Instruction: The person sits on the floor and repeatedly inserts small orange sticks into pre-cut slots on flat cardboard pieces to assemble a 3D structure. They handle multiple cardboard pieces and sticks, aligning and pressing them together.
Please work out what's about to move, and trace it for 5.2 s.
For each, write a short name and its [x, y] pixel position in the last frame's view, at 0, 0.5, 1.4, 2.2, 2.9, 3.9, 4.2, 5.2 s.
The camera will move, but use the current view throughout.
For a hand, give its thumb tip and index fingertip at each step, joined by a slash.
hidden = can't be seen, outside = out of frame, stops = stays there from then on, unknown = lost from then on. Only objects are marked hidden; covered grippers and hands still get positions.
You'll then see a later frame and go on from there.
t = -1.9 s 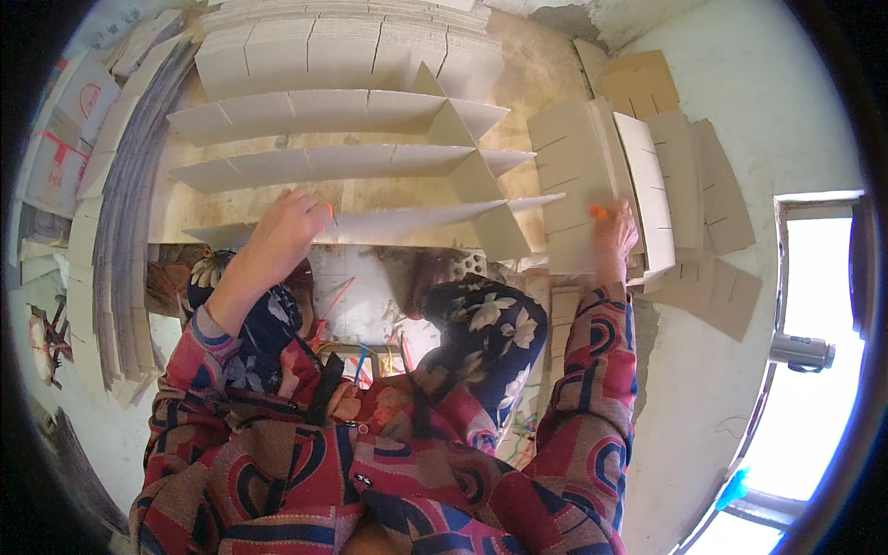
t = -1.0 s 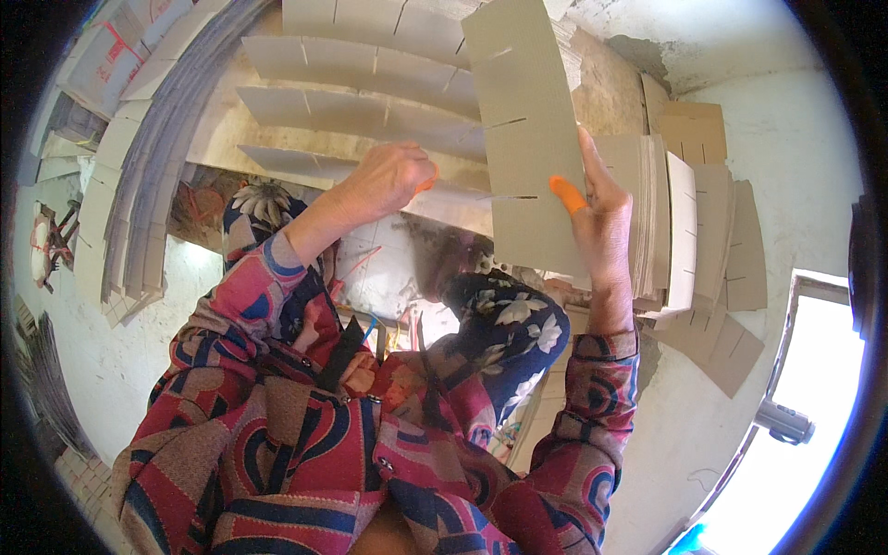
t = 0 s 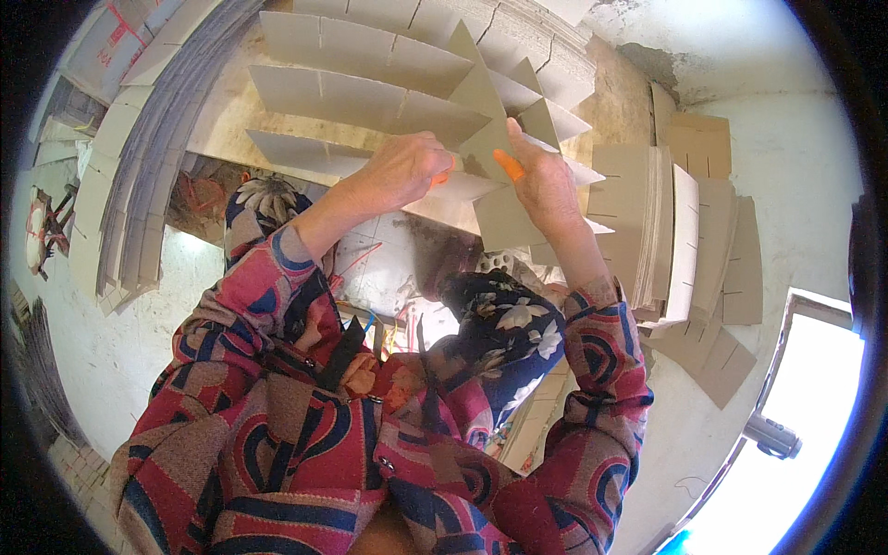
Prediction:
cardboard divider grid: [423, 114] [445, 129] [413, 118] [372, 98] [421, 110] [457, 127] [394, 105] [443, 87]
short slotted cardboard strip: [620, 222] [620, 222] [617, 132] [439, 97] [412, 107] stops
short slotted cardboard strip: hidden hidden hidden [618, 223] [618, 223] [637, 212] [571, 77] [317, 71]
left hand: [441, 175]/[433, 173] [446, 183]/[447, 162] [381, 164]/[379, 151] [393, 159]/[389, 160] [399, 154]/[400, 149] [372, 143]/[369, 86] [327, 151]/[326, 114] [338, 132]/[330, 130]
right hand: [505, 160]/[509, 126] [629, 215]/[641, 213] [637, 181]/[674, 155] [483, 145]/[494, 85] [439, 149]/[438, 139] [651, 253]/[666, 265] [595, 171]/[638, 131] [401, 120]/[406, 58]

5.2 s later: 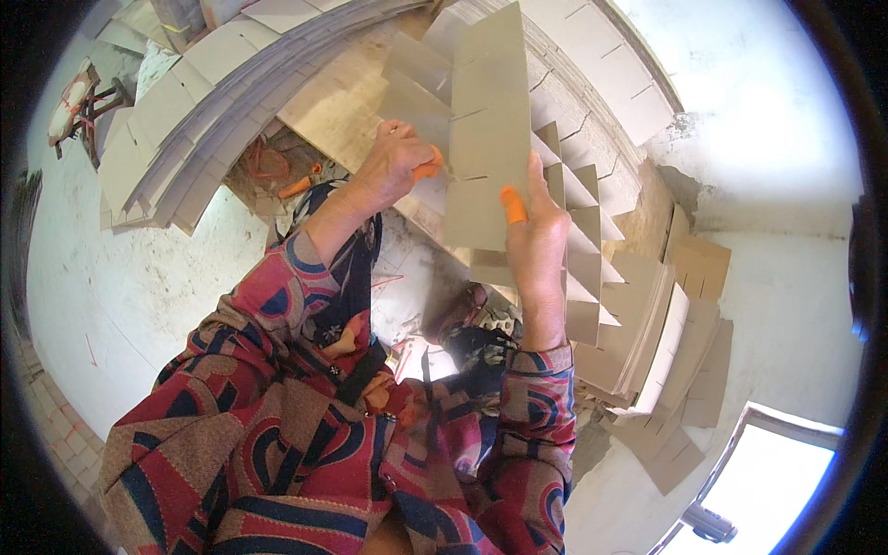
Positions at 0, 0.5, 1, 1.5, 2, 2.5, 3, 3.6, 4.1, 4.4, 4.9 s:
cardboard divider grid: [538, 173] [505, 185] [503, 169] [425, 86] [255, 19] [328, 13] hidden hidden hidden hidden hidden
short slotted cardboard strip: [490, 135] [457, 144] [450, 116] hidden hidden hidden hidden hidden hidden hidden hidden
short slotted cardboard strip: hidden hidden hidden hidden [623, 313] [693, 314] [664, 224] [655, 211] [627, 195] [639, 185] [648, 194]
long slotted cardboard strip: hidden hidden hidden hidden hidden [548, 123] [537, 124] [525, 145] [543, 203] [526, 208] [542, 223]
long slotted cardboard strip: hidden hidden hidden hidden hidden hidden hidden hidden [582, 130] [582, 130] [561, 128]
left hand: [437, 173]/[433, 168] [440, 172]/[441, 164] [445, 181]/[496, 130] [444, 124]/[463, 109] [300, 62]/[292, 30] [547, 148]/[566, 122] [571, 140]/[579, 138] [570, 192]/[571, 190] [569, 244]/[576, 222] [577, 156]/[591, 136] [575, 147]/[580, 143]
right hand: [510, 192]/[535, 147] [469, 193]/[481, 151] [574, 186]/[605, 182] [587, 232]/[599, 207] [609, 347]/[636, 351] [654, 353]/[656, 363] [626, 266]/[659, 269] [617, 264]/[652, 257] [587, 259]/[619, 247] [591, 259]/[622, 247] [599, 261]/[631, 246]

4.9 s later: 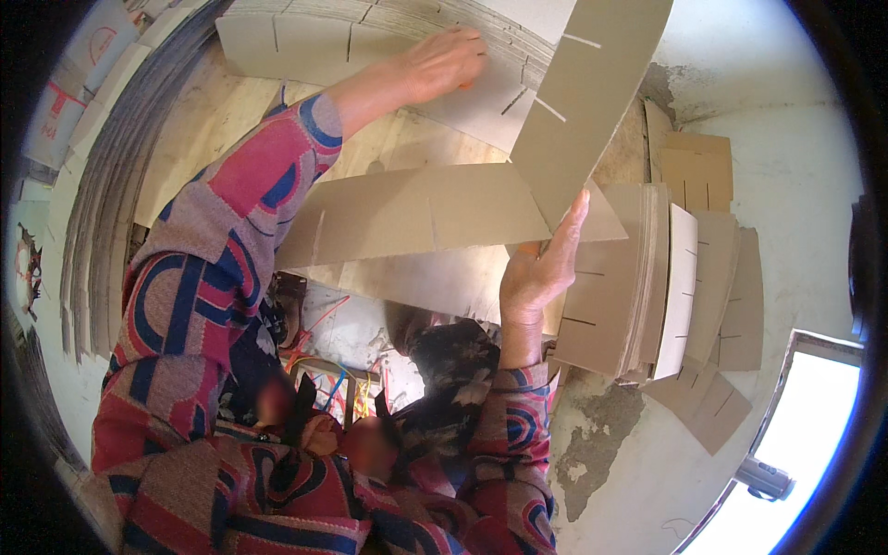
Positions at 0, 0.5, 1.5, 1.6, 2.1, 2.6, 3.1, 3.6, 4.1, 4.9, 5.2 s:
short slotted cardboard strip: [586, 104] [586, 105] [565, 147] [557, 140] [567, 153] [551, 151] [553, 153] [554, 164] [535, 195] [505, 254] [505, 254]
long slotted cardboard strip: [430, 208] [429, 212] [413, 229] [406, 239] [429, 245] [419, 250] [418, 251] [418, 262] [403, 310] [368, 267] [368, 267]
long slotted cardboard strip: [388, 69] [385, 73] [404, 141] [403, 138] [449, 178] [437, 179] [439, 179] [436, 187] [419, 218] [356, 168] [356, 168]
long slotted cardboard strip: hidden hidden [381, 64] [381, 64] [381, 64] [395, 72] [406, 78] [411, 76] [410, 122] [355, 105] [355, 105]
left hand: [463, 79]/[467, 70] [477, 81]/[479, 75] [505, 162]/[505, 154] [509, 155]/[492, 139] [476, 80]/[486, 56] [475, 70]/[474, 69] [494, 74]/[499, 70] [503, 73]/[504, 72] [494, 129]/[487, 131] [440, 529]/[560, 348] [448, 530]/[537, 371]
right hand: [541, 227]/[581, 192] [541, 234]/[583, 194] [527, 253]/[563, 211] [523, 265]/[560, 225] [526, 277]/[563, 229] [522, 281]/[554, 229] [521, 283]/[555, 229] [523, 288]/[555, 242] [529, 343]/[545, 285] [592, 387]/[530, 253] [543, 432]/[465, 377]

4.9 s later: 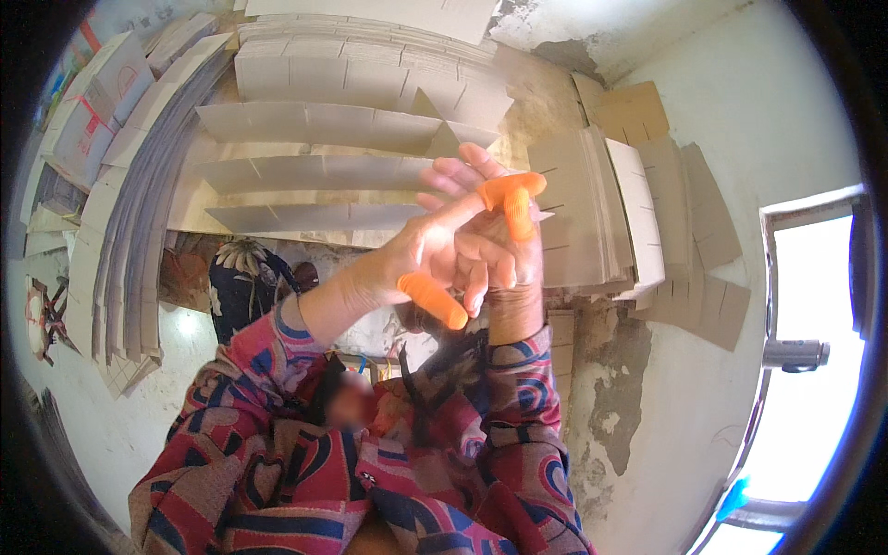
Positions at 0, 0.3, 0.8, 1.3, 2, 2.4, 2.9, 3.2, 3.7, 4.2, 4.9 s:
short slotted cardboard strip: [566, 208] [566, 208] [566, 208] [566, 208] [573, 207] [523, 131] [435, 147] [426, 151] [410, 156] [402, 157] [410, 169]
left hand: [459, 315]/[509, 192] [470, 340]/[505, 226] [475, 333]/[486, 238] [427, 285]/[483, 206] [339, 217]/[333, 177] [343, 215]/[338, 203] [355, 219]/[347, 215] [370, 221]/[370, 210] [373, 213]/[361, 212] [373, 204]/[364, 198] [343, 120]/[350, 106]
right hand: [530, 191]/[474, 148] [515, 241]/[452, 218] [509, 235]/[436, 218] [468, 264]/[436, 239] [597, 240]/[609, 243] [566, 198]/[586, 165] [492, 199]/[499, 148] [480, 200]/[482, 156] [460, 204]/[454, 162] [448, 213]/[438, 174] [450, 219]/[438, 185]

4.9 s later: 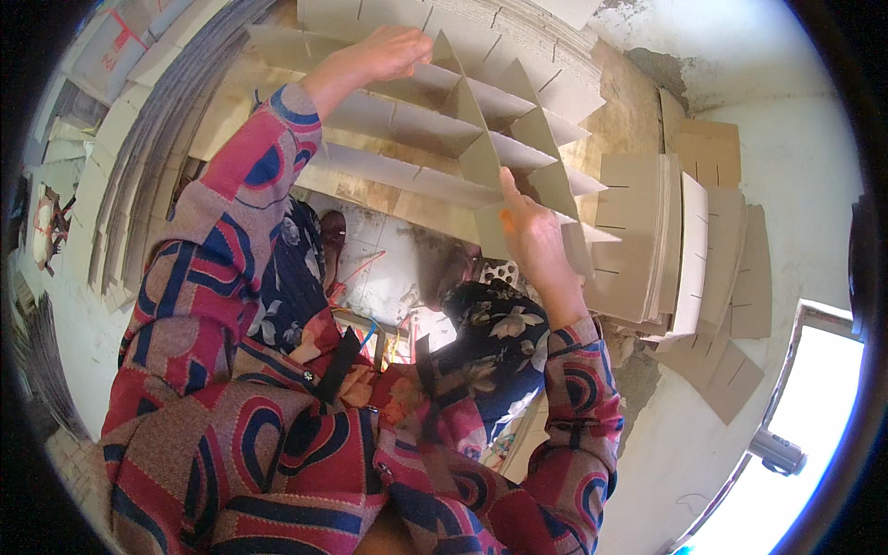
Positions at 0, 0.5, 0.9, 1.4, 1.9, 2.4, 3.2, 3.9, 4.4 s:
long slotted cardboard strip: [423, 180] [423, 180] [423, 180] [423, 180] [396, 175] [396, 176] [426, 186] [426, 186] [333, 175]
short slotted cardboard strip: [627, 236] [627, 236] [633, 228] [641, 223] [564, 97] [421, 108] [407, 145] stops
short slotted cardboard strip: hidden hidden hidden hidden hidden [625, 222] [625, 222] [702, 148] [341, 77]
left hand: [410, 70]/[421, 57] [428, 68]/[458, 31] [369, 132]/[385, 92] [380, 154]/[381, 123] [361, 162]/[360, 151] [371, 161]/[366, 160] [374, 167]/[371, 136] [323, 150]/[310, 119] [324, 155]/[317, 147]
right hand: [509, 211]/[506, 171] [642, 255]/[661, 256] [637, 261]/[656, 269] [662, 248]/[661, 265] [616, 174]/[648, 139] [477, 144]/[482, 102] [637, 217]/[649, 214] [670, 204]/[698, 199] [409, 129]/[425, 49]

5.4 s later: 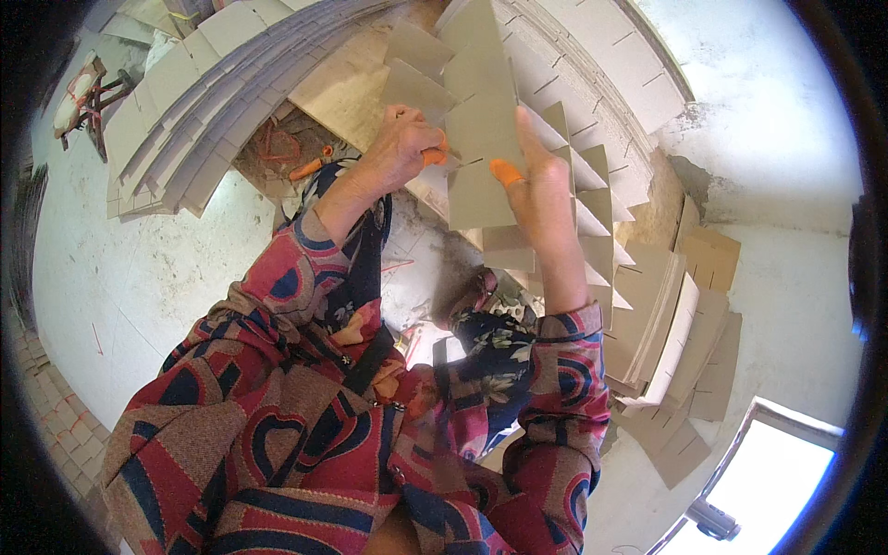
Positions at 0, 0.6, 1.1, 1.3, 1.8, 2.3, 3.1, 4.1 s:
long slotted cardboard strip: [499, 222] [500, 215] [494, 170] [493, 163] outside outside hidden hidden
short slotted cardboard strip: [483, 114] [451, 121] hidden hidden hidden hidden hidden hidden
short slotted cardboard strip: hidden hidden [645, 307] [645, 307] [645, 307] [645, 307] [690, 231] [680, 205]
long slotted cardboard strip: hidden hidden hidden hidden [531, 101] [531, 101] [531, 101] [494, 118]
left hand: [444, 161]/[441, 151] [442, 159]/[447, 138] [475, 128]/[508, 114] [477, 123]/[494, 121] [250, 16]/outside [379, 94]/[399, 71] [574, 145]/[590, 124] [586, 173]/[590, 172]
right hand: [502, 166]/[524, 109] [464, 177]/[487, 134] [507, 220]/[535, 195] [533, 206]/[544, 199] [628, 283]/[642, 272] [627, 334]/[647, 341] [657, 263]/[678, 269] [640, 243]/[677, 241]

